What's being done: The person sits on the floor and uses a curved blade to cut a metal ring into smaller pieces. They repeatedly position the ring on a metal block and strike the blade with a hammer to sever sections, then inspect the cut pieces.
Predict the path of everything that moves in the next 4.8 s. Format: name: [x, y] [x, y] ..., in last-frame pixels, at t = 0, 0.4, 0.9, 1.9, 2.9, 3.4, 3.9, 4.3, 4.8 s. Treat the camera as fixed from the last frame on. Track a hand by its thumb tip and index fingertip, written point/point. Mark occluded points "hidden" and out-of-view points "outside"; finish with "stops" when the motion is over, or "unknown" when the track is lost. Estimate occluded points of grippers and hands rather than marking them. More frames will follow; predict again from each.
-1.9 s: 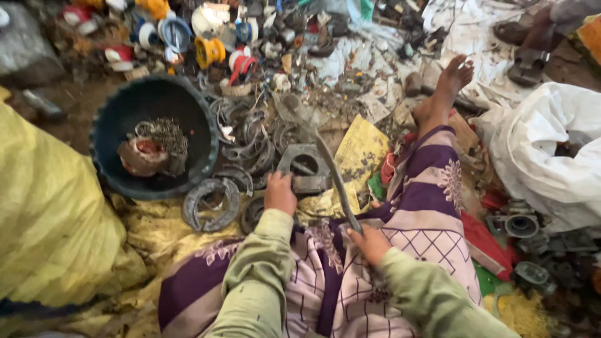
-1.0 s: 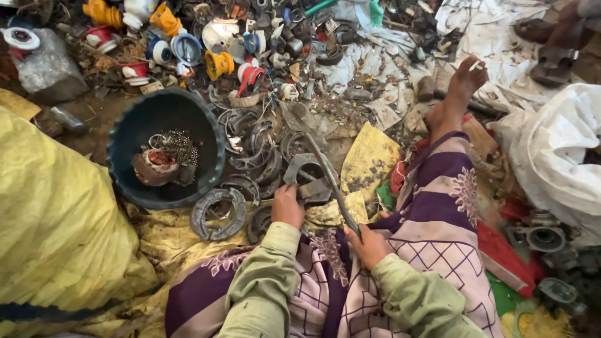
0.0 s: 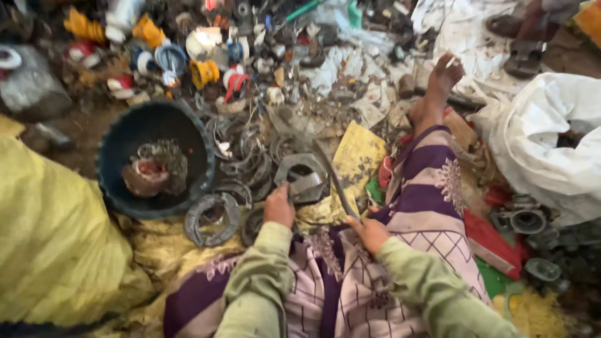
curved machete-like blade: [331, 174] [503, 123] [521, 95] hidden hidden [515, 151] [375, 171] [322, 179] [374, 147]
right hand: [337, 208]/[351, 217] [398, 177]/[389, 183] [437, 165]/[423, 153] [376, 207]/[375, 207] [353, 196]/[361, 204] [510, 152]/[480, 154] [367, 194]/[363, 188] [341, 202]/[357, 205] [354, 189]/[361, 197]

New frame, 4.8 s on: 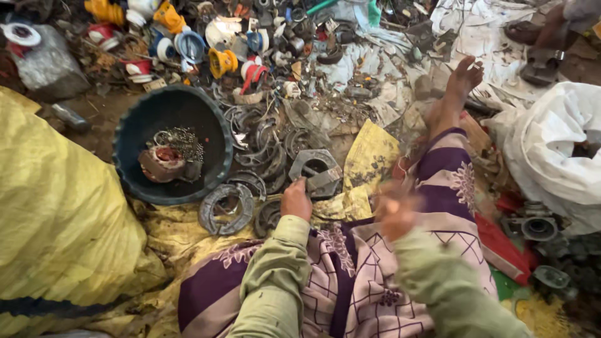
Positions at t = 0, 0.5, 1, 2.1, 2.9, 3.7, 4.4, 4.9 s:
curved machete-like blade: [392, 146] [482, 100] [429, 90] [392, 116] [428, 142] [353, 244] [406, 297] [406, 297]
metal ring with shiny band: [320, 180] [319, 180] [318, 179] [316, 177] [313, 178] [275, 209] [338, 240] [349, 219]
left hand: [303, 184]/[307, 169] [305, 187]/[306, 170] [307, 190]/[303, 172] [303, 189]/[302, 171] [301, 189]/[299, 173] [256, 246]/[244, 226] [316, 282]/[304, 254] [345, 223]/[345, 203]
right hand: [370, 187]/[375, 195] [396, 176]/[391, 183] [414, 169]/[409, 176] [399, 171]/[391, 191] [368, 188]/[371, 190] [336, 271]/[348, 274] [391, 218]/[361, 210] [377, 210]/[350, 226]

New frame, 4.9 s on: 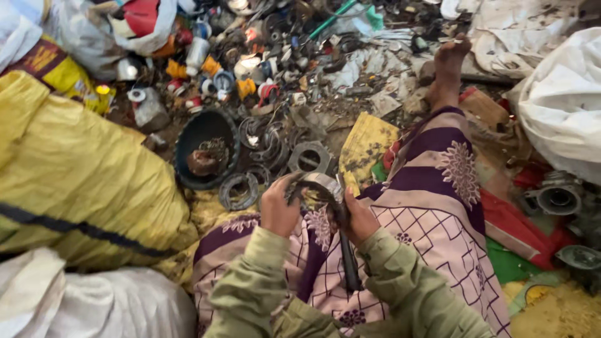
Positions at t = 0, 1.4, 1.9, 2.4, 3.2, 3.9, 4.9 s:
curved machete-like blade: [345, 242] [345, 242] [345, 242] [345, 242] [345, 242] [345, 242] [355, 225]
metal ring with shiny band: [316, 190] [330, 183] [338, 182] [330, 185] [319, 192] [328, 196] [295, 175]
left hand: [304, 190]/[301, 173] [331, 184]/[325, 181] [293, 177]/[281, 162] [327, 193]/[320, 189] [329, 201]/[312, 184] [335, 214]/[318, 190] [296, 185]/[289, 170]
right hand: [348, 184]/[326, 200] [343, 188]/[330, 184] [347, 184]/[332, 185] [342, 187]/[324, 193] [344, 192]/[326, 200] [340, 202]/[329, 197] [354, 242]/[364, 237]

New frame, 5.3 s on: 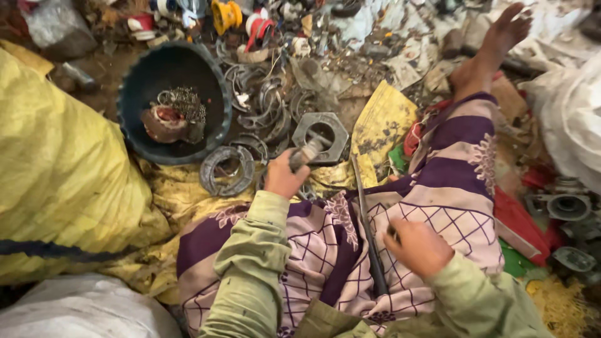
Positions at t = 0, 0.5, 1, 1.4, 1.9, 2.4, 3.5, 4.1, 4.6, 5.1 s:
curved machete-like blade: [367, 225] [369, 216] [365, 218] [367, 211] [368, 210] [378, 204] [368, 82] [460, 63] [441, 66] [428, 68]
left hand: [312, 163]/[301, 141] [305, 156]/[295, 149] [306, 152]/[297, 144] [306, 154]/[297, 146] [312, 151]/[301, 143] [309, 161]/[305, 150] [306, 159]/[304, 162] [305, 162]/[305, 163] stops
right hand: [383, 237]/[395, 235] [383, 264]/[391, 254] [383, 261]/[384, 245] [376, 264]/[385, 249] [378, 258]/[383, 248] [395, 226]/[380, 229] [381, 184]/[384, 186] [375, 179]/[374, 181] [381, 173]/[380, 178] [390, 174]/[386, 178]

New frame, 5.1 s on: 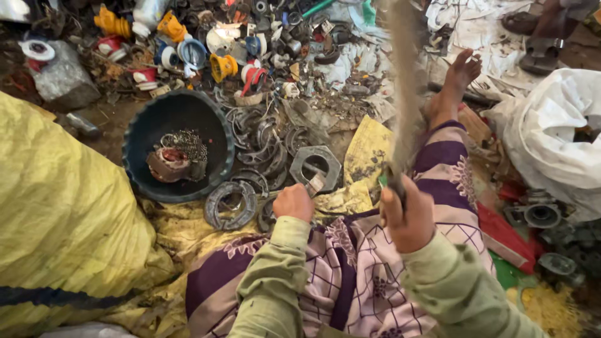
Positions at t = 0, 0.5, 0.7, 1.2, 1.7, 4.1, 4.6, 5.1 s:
curved machete-like blade: [406, 103] [400, 102] [317, 188] [317, 185] [331, 191] [370, 200] [373, 205] [370, 214]
left hand: [302, 195]/[301, 197] [299, 196]/[297, 198] [298, 196]/[297, 199] [298, 196]/[298, 200] [299, 196]/[298, 198] [320, 187]/[306, 169] [320, 184]/[309, 169] [304, 194]/[295, 190]
right hand: [384, 196]/[380, 201] [383, 196]/[378, 197] [338, 209]/[354, 215] [341, 208]/[356, 211] [352, 204]/[363, 209] [348, 223]/[359, 237] [351, 227]/[360, 239] [356, 237]/[363, 247]

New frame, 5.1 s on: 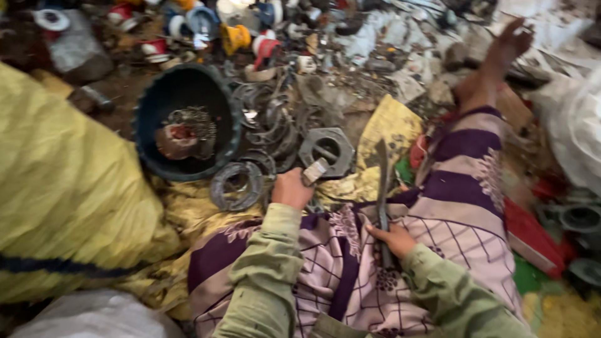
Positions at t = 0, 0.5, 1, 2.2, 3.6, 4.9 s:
curved machete-like blade: [382, 202] [382, 204] [383, 202] [387, 201] [348, 151] [376, 133]
metal ring with shiny band: [315, 171] [319, 146] [330, 158] [331, 153] [332, 160] [329, 155]
left hand: [313, 178]/[304, 173] [329, 150]/[319, 137] [324, 167]/[320, 147] [322, 158]/[316, 137] [317, 165]/[320, 145] [324, 164]/[314, 146]
right hand: [365, 224]/[373, 236] [366, 227]/[372, 238] [369, 229]/[377, 238] [378, 216]/[382, 232] [359, 191]/[372, 198] [389, 177]/[391, 192]

